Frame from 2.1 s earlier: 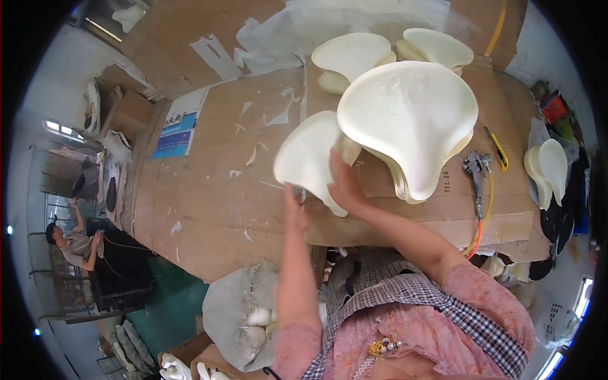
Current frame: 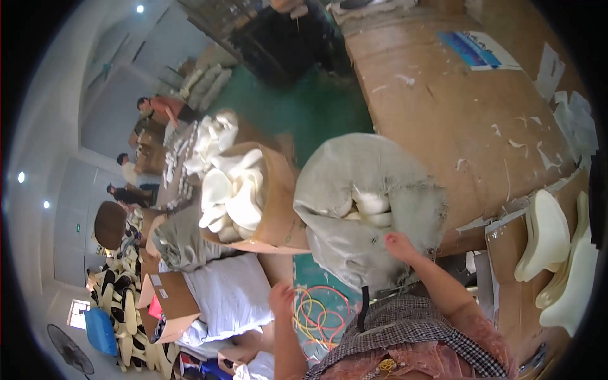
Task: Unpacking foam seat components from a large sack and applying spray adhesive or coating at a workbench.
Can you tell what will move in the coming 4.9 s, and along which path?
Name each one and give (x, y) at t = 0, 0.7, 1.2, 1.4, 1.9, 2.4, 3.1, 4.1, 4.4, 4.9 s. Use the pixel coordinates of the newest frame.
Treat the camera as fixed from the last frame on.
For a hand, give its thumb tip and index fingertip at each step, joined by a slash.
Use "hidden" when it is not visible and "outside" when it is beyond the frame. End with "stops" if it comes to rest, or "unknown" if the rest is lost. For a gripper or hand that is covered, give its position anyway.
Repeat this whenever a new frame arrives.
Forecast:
large woven sack: (366, 209) (345, 189) (350, 199) (339, 188) (356, 204) stops
stack of foam seat pads: hidden hidden hidden hidden hidden (358, 191) (379, 211) hidden hidden hidden
left hand: (283, 285)/(284, 281) (323, 241)/(324, 243) (349, 226)/(348, 223) (311, 211)/(308, 212) (336, 208)/(348, 213) (333, 214)/(342, 211) (366, 253)/(381, 245) unknown
right hand: (389, 239)/(388, 239) (340, 145)/(335, 131) (335, 167)/(332, 160) (314, 149)/(313, 150) (320, 163)/(318, 155) (347, 201)/(343, 190) (378, 245)/(381, 224) unknown

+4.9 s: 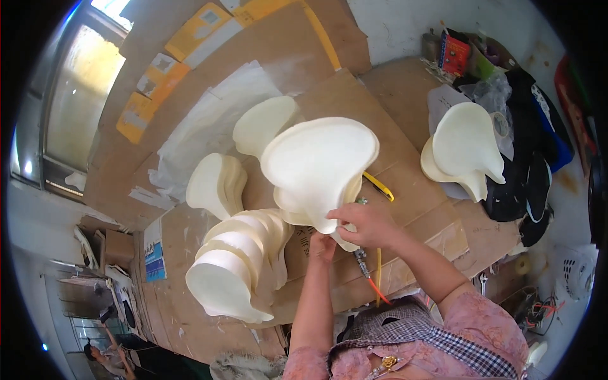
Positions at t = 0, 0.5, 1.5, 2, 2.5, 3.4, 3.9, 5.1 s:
large woven sack: (245, 368) (245, 368) (245, 368) (245, 368) outside (264, 378) (264, 378) (281, 360)
yellow utility knife: (378, 185) (396, 140) (416, 133) hidden hidden hidden hidden hidden
stack of foam seat pads: (318, 176) (307, 169) (346, 194) (368, 178) (350, 207) stops
tall stack of foam seat pads: hidden hidden hidden hidden hidden outside outside (304, 379)
left hand: (330, 229)/(331, 214) (325, 214)/(328, 203) (327, 222)/(317, 208) (368, 268)/(360, 255) (282, 370)/(279, 377) outside outside (332, 375)/(337, 373)
right hand: (353, 216)/(348, 211) (392, 173)/(398, 163) (387, 195)/(400, 179) (389, 205)/(397, 183) (302, 336)/(293, 334) outside outside (282, 379)/(281, 377)

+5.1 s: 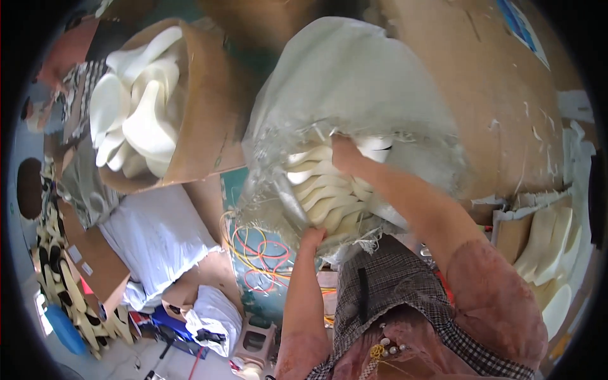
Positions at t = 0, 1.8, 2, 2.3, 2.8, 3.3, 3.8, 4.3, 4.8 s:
large woven sack: (347, 138) (376, 162) stops
tall stack of foam seat pads: (323, 190) (301, 217) (303, 215) (301, 215) (296, 214) (327, 221) (552, 287) (565, 157) (575, 195)
left hand: (324, 229)/(323, 233) (300, 251)/(303, 248) (308, 244)/(311, 242) (308, 239)/(311, 236) (309, 243)/(317, 238) (319, 293)/(314, 284) (398, 309)/(397, 281) (468, 188)/(464, 170) (496, 76)/(478, 52)
right hand: (335, 159)/(332, 151) (313, 150)/(311, 139) (306, 152)/(299, 136) (300, 158)/(302, 135) (296, 178)/(306, 149) (354, 278)/(383, 241) unknown

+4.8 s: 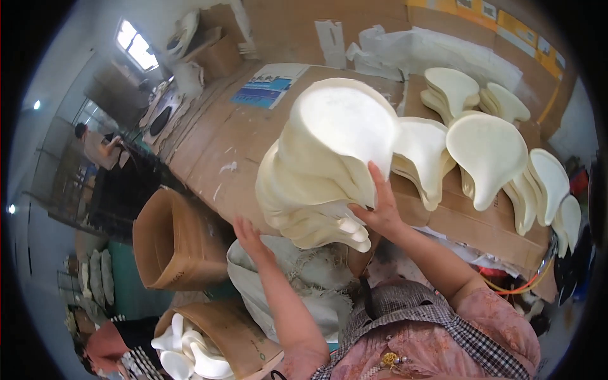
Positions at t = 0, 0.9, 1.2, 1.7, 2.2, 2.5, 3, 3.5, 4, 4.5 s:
metal spray gun: (548, 249) (548, 249) (548, 249) (548, 249) (540, 249) (535, 255) (474, 296) (473, 308) (485, 304) (461, 287)
tall stack of foam seat pads: (323, 171) (337, 212) (327, 222) (402, 200) (358, 212) (311, 225) (332, 221) (339, 232) (339, 226) (322, 231)
small stack of foam seat pads: (340, 128) (574, 120) (545, 78) (517, 84) (506, 91) stops
cream foam seat pad: hidden hidden hidden hidden hidden hidden hidden (330, 198) (334, 192) (222, 170)
left hand: (251, 221)/(243, 216) (265, 217)/(265, 206) (260, 239)/(254, 228) (339, 192)/(327, 186) (291, 222)/(288, 223) (265, 238)/(264, 234) (276, 224)/(281, 215) (291, 221)/(281, 207) (289, 213)/(283, 201) (212, 223)/(217, 211)
right hand: (355, 206)/(375, 164) (553, 152)/(577, 147) (526, 103)/(544, 94) (513, 105)/(517, 100) (535, 259)/(543, 256) (532, 268)/(542, 261) (478, 318)/(480, 289) (474, 330)/(473, 307) (478, 329)/(482, 300) (456, 311)/(457, 279)

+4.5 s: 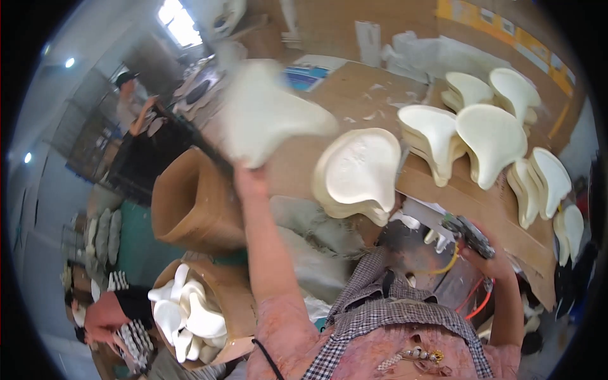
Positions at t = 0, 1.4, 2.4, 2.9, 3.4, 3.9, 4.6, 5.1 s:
metal spray gun: (468, 235) (449, 187) (399, 170) (447, 191) (450, 195) (456, 208) (454, 189) (471, 189)
tall stack of foam seat pads: (357, 177) (357, 177) (371, 155) (353, 168) stops
cream foam seat pad: (266, 114) (321, 123) (376, 135) (271, 46) (309, 58) stops
cream foam seat pad: hidden hidden hidden (352, 170) (355, 165) (356, 162) (270, 88) (281, 76)
cream foam seat pad: hidden hidden hidden hidden hidden hidden (348, 174) (335, 129)
left hand: (249, 156)/(253, 150) (302, 147)/(299, 158) (343, 161)/(333, 147) (324, 178)/(314, 167) (327, 171)/(318, 162) (320, 162)/(316, 157) (314, 181)/(312, 183) (296, 142)/(293, 142)
right hand: (464, 255)/(464, 222) (446, 204)/(443, 176) (399, 183)/(393, 163) (447, 204)/(440, 177) (450, 211)/(443, 182) (458, 225)/(449, 197) (449, 210)/(443, 177) (465, 209)/(461, 177)

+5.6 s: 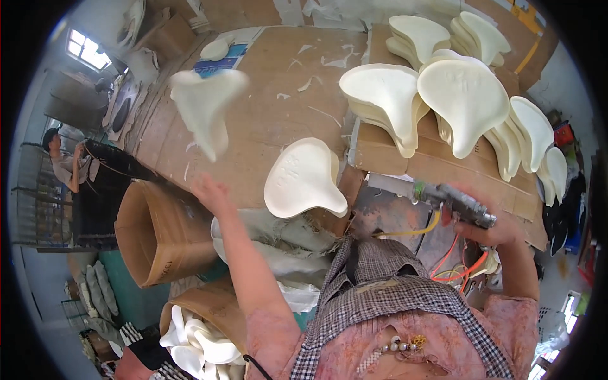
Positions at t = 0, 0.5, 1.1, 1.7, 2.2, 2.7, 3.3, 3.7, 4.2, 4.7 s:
metal spray gun: (456, 202) (430, 205) (427, 219) (430, 213) (438, 199) (520, 218) (534, 227) (524, 268) (533, 281) (522, 264)
cream foam seat pad: (207, 106) (176, 153) (176, 153) hidden hidden hidden hidden hidden hidden hidden
cream foam seat pad: (302, 178) (304, 175) (192, 96) (194, 120) stops
cream foam seat pad: hidden hidden (304, 182) (221, 105) (224, 82) stops
cream foam seat pad: hidden hidden hidden (309, 182) (317, 170) (217, 77) stops
cream foam seat pad: (382, 89) (382, 89) (382, 89) (382, 89) (382, 89) (382, 89) (340, 2) outside stops
cream foam seat pad: (463, 100) (463, 100) (463, 100) (463, 100) (463, 100) (463, 100) (463, 100) (476, 92) (478, 92) outside
left hand: (215, 175)/(214, 172) (273, 203)/(269, 196) (260, 208)/(249, 204) (256, 188)/(249, 190) (288, 187)/(283, 186) (324, 85)/(311, 87) (327, 67)/(324, 64) (429, 82)/(422, 68) (424, 76)/(425, 70) (420, 74)/(409, 63)
right hand: (456, 228)/(446, 187) (432, 228)/(418, 193) (430, 237)/(415, 210) (432, 233)/(422, 201) (431, 221)/(424, 186) (511, 241)/(514, 198) (523, 254)/(535, 212) (512, 282)/(528, 251) (524, 297)/(538, 264) (511, 280)/(526, 249)

